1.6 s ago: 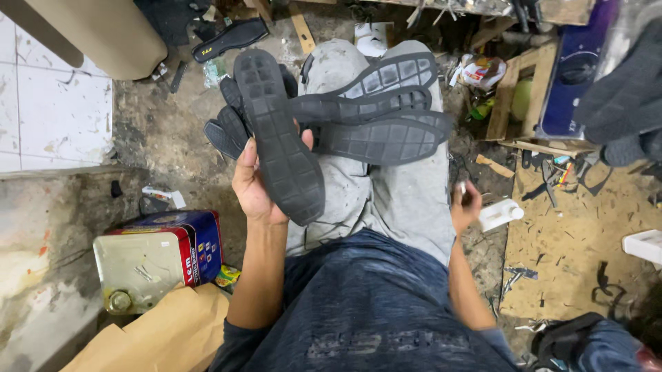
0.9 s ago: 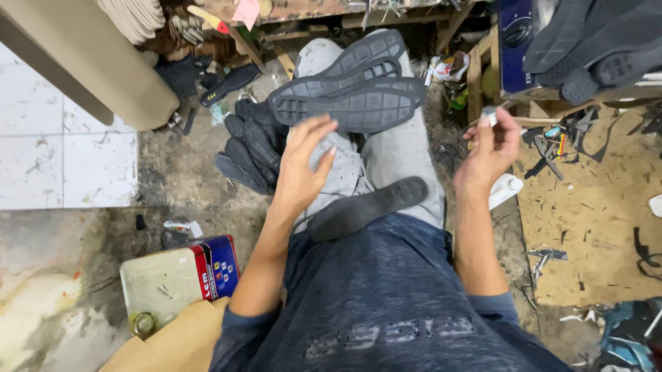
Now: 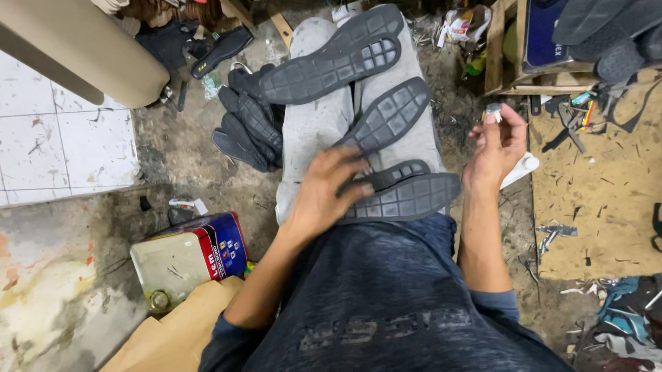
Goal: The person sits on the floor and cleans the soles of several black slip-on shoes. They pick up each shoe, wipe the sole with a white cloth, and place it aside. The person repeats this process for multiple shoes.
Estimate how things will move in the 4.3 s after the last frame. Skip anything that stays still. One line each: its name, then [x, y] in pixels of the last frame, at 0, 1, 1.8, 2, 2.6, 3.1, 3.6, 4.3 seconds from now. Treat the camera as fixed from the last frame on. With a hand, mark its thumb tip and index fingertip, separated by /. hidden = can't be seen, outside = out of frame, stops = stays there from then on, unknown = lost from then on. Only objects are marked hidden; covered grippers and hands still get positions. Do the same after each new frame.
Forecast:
black rubber shoe sole: [381, 180] [381, 180] [381, 180] [381, 180] [381, 180] [381, 180] [381, 180] [362, 115]
black rubber shoe sole: [393, 202] [325, 129] stops
black rubber shoe sole: [376, 126] [371, 60] [284, 26] [340, 31] [343, 50] [371, 35] [235, 103] [235, 103]
black rubber shoe sole: [329, 71] [329, 71] [329, 71] [329, 71] [373, 113] [380, 56] hidden hidden
black rubber shoe sole: [352, 37] [352, 37] [352, 37] [352, 37] [372, 29] [387, 22] hidden hidden
small white cloth wad: [493, 113] [501, 97] [499, 100] [495, 99] [506, 103] [529, 90] [547, 73] [544, 66]
left hand: [365, 193]/[362, 167] [362, 97]/[355, 49] [275, 30]/outside [315, 58]/[305, 15] [354, 132]/[359, 113] [362, 78]/[354, 60] [339, 131]/[333, 114] [362, 127]/[357, 116]
right hand: [491, 118]/[503, 110] [496, 102]/[510, 93] [495, 104]/[509, 95] [492, 103]/[503, 95] [500, 106]/[514, 98] [525, 96]/[537, 88] [546, 76]/[560, 67] [540, 71]/[555, 61]

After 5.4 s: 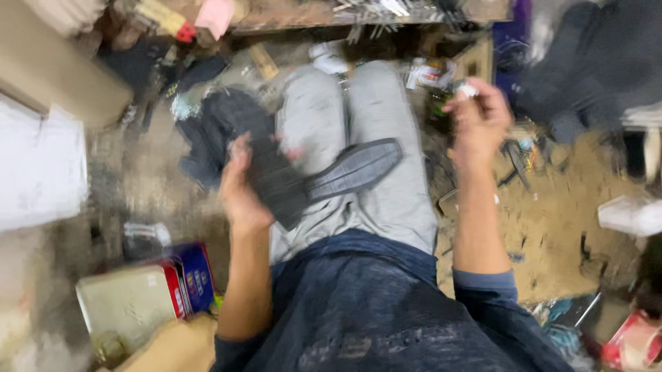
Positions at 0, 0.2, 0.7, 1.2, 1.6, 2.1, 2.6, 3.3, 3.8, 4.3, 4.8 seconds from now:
black rubber shoe sole: [265, 157] [352, 142] [366, 161] [295, 148] [285, 135] [286, 100] [308, 103] [301, 104] [279, 104] [285, 125] [295, 135]
small white cloth wad: [465, 90] [472, 27] outside outside outside [333, 21] [314, 95] [313, 166] [326, 149] [337, 147] [333, 138]
left hand: [240, 154]/[255, 134] [366, 163]/[370, 140] [384, 179]/[398, 160] [303, 149]/[327, 123] [291, 148]/[309, 117] [284, 107]/[298, 74] [296, 92]/[308, 58] [277, 89]/[278, 54] [253, 92]/[259, 54] [269, 101]/[287, 58] [281, 111]/[300, 63]
right hand: [462, 94]/[472, 83] [472, 34]/[480, 20] outside outside outside outside [321, 101]/[319, 83] [331, 178]/[323, 167] [340, 151]/[337, 142] [346, 150]/[342, 136] [343, 145]/[342, 133]

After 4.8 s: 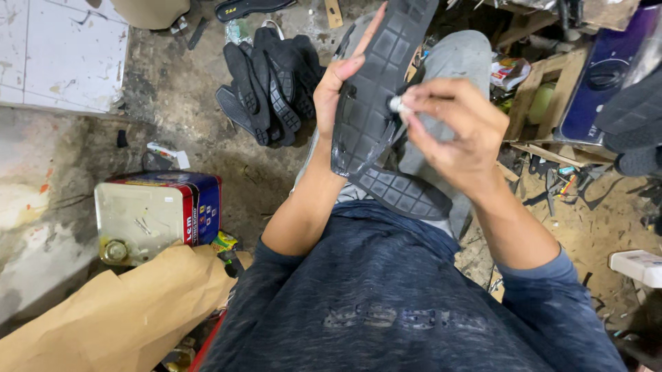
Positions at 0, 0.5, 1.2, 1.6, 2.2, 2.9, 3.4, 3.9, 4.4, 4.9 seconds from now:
black rubber shoe sole: [378, 88] [378, 94] [380, 112] [382, 122] [387, 133] [380, 120] [375, 123] [345, 117] [361, 106] [374, 128]
small white cloth wad: [399, 105] [396, 110] [453, 51] [466, 42] [427, 67] [449, 54] hidden hidden hidden [408, 38]
left hand: [354, 62]/[386, 15] [350, 92]/[390, 32] [348, 114]/[398, 52] [348, 127]/[405, 64] [362, 133]/[414, 72] [349, 126]/[398, 58] [352, 114]/[388, 61] [324, 97]/[344, 56] [344, 96]/[363, 46] [362, 114]/[389, 55]
right hand: [406, 117]/[411, 103] [409, 114]/[412, 101] [457, 73]/[466, 56] [470, 53]/[481, 37] [437, 74]/[446, 64] [453, 68]/[461, 54] outside unknown

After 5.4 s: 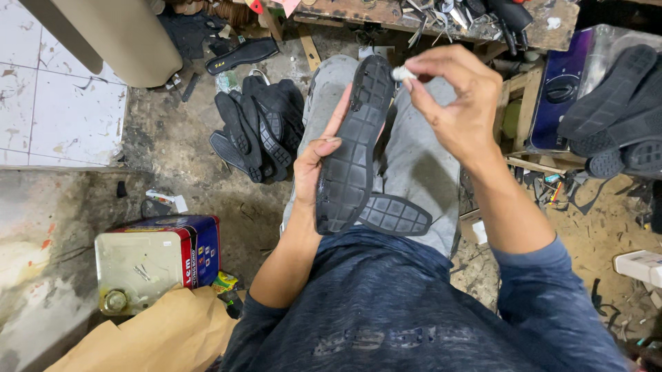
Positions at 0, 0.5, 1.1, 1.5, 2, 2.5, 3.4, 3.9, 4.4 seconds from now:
black rubber shoe sole: [354, 147] [360, 152] [365, 135] [359, 137] [347, 132] [303, 126] [254, 109] [254, 109] hidden
black rubber shoe sole: [386, 213] [386, 213] [386, 213] [386, 213] [386, 213] [386, 213] [311, 188] [299, 183] [330, 120]
small white cloth wad: [402, 74] [381, 87] [349, 157] [353, 161] [340, 202] [401, 86] hidden hidden hidden
left hand: [334, 146]/[354, 88] [342, 135]/[365, 90] [304, 115]/[363, 88] [294, 110]/[362, 84] [327, 125]/[342, 81] [281, 125]/[278, 84] [284, 199]/[285, 139] [272, 160]/[300, 145] [302, 119]/[318, 83]
right hand: [409, 81]/[412, 65] [389, 94]/[391, 77] [360, 163]/[356, 149] [361, 167]/[358, 157] [353, 211]/[353, 201] [407, 90]/[413, 77] outside unknown

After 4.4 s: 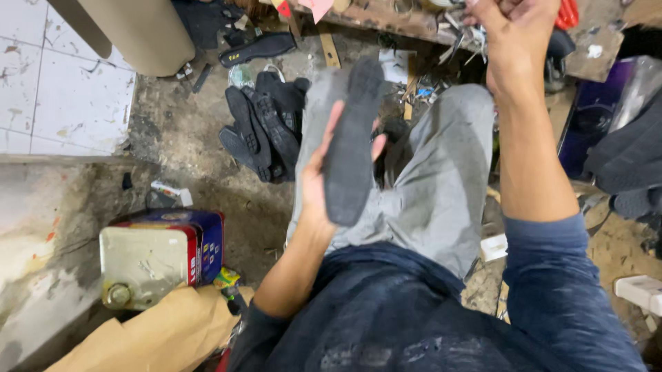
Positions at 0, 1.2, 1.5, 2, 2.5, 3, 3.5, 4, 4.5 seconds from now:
black rubber shoe sole: [352, 143] [397, 151] [397, 145] [389, 147] [381, 149] [388, 155] [360, 141] [424, 193] [420, 182]
small white cloth wad: hidden [391, 193] [380, 215] [382, 212] [402, 197] [479, 99] [419, 163] [439, 120] [411, 158]
left hand: [323, 142]/[341, 103] [368, 129]/[383, 91] [369, 126]/[384, 91] [360, 121]/[374, 89] [351, 113]/[368, 79] [359, 122]/[394, 103] [313, 114]/[324, 59] [393, 176]/[404, 120] [349, 149]/[407, 121]
right hand: outside [396, 201]/[396, 188] [392, 218]/[393, 210] [395, 222]/[393, 211] [405, 208]/[403, 198] [482, 109]/[491, 97] [435, 172]/[425, 160] [443, 129]/[457, 111] [412, 170]/[423, 155]

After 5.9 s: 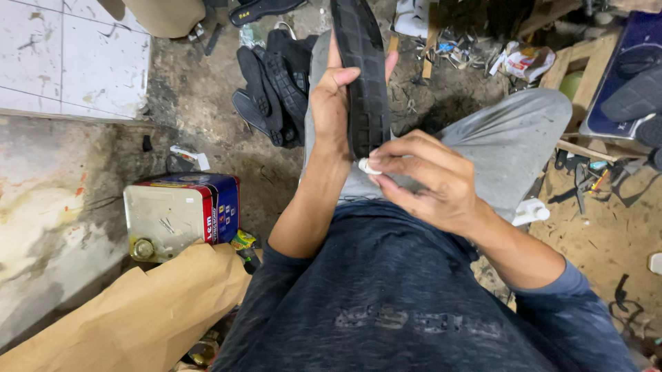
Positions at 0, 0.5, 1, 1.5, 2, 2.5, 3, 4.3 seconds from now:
black rubber shoe sole: [364, 74] [357, 74] [368, 85] [377, 100] [376, 102] [379, 105] [378, 104] [276, 86]
small white cloth wad: [368, 165] [386, 147] [372, 174] [394, 131] [431, 77] [432, 80] [431, 71] [430, 120]
left hand: [351, 75]/[345, 15] [345, 74]/[347, 17] [349, 84]/[362, 29] [352, 109]/[375, 50] [348, 122]/[376, 61] [347, 134]/[380, 69] [349, 132]/[380, 67] [370, 138]/[382, 124]
right hand: [379, 175]/[379, 161] [390, 160]/[391, 149] [383, 181]/[389, 172] [401, 133]/[407, 123] [430, 88]/[440, 77] [433, 96]/[445, 85] [434, 84]/[446, 74] [433, 131]/[442, 116]

